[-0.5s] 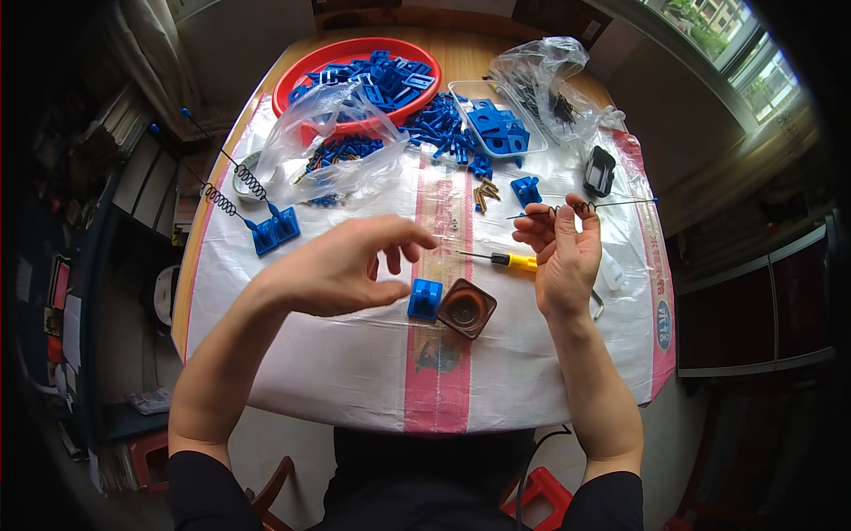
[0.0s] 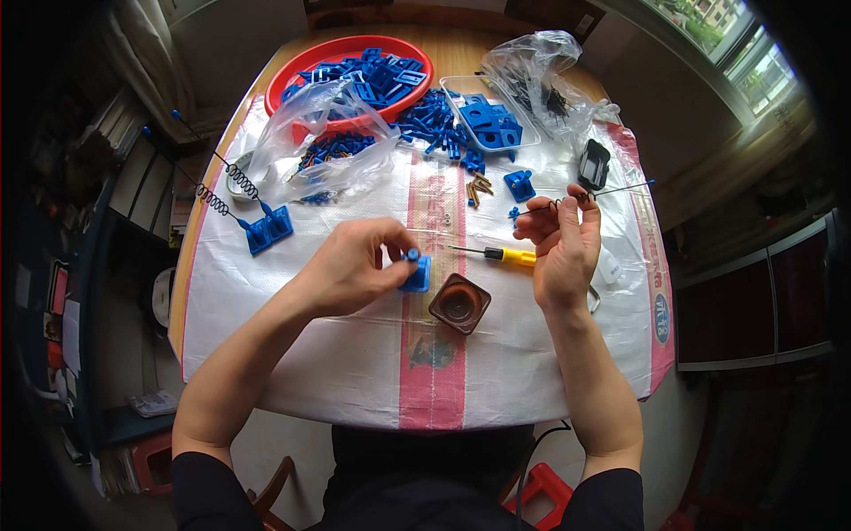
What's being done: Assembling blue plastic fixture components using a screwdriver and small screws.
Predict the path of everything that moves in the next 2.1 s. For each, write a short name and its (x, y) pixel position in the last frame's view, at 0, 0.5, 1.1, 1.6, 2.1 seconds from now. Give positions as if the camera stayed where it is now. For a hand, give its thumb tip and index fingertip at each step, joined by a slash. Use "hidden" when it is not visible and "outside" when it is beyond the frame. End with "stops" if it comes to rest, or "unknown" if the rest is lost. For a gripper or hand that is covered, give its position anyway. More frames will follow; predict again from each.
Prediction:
blue plastic fixture base: (415, 273) (440, 239) (447, 255) stops
left hand: (407, 266)/(411, 257) (437, 223)/(433, 216) (438, 247)/(452, 229) (340, 147)/(340, 132) (333, 145)/(341, 138)

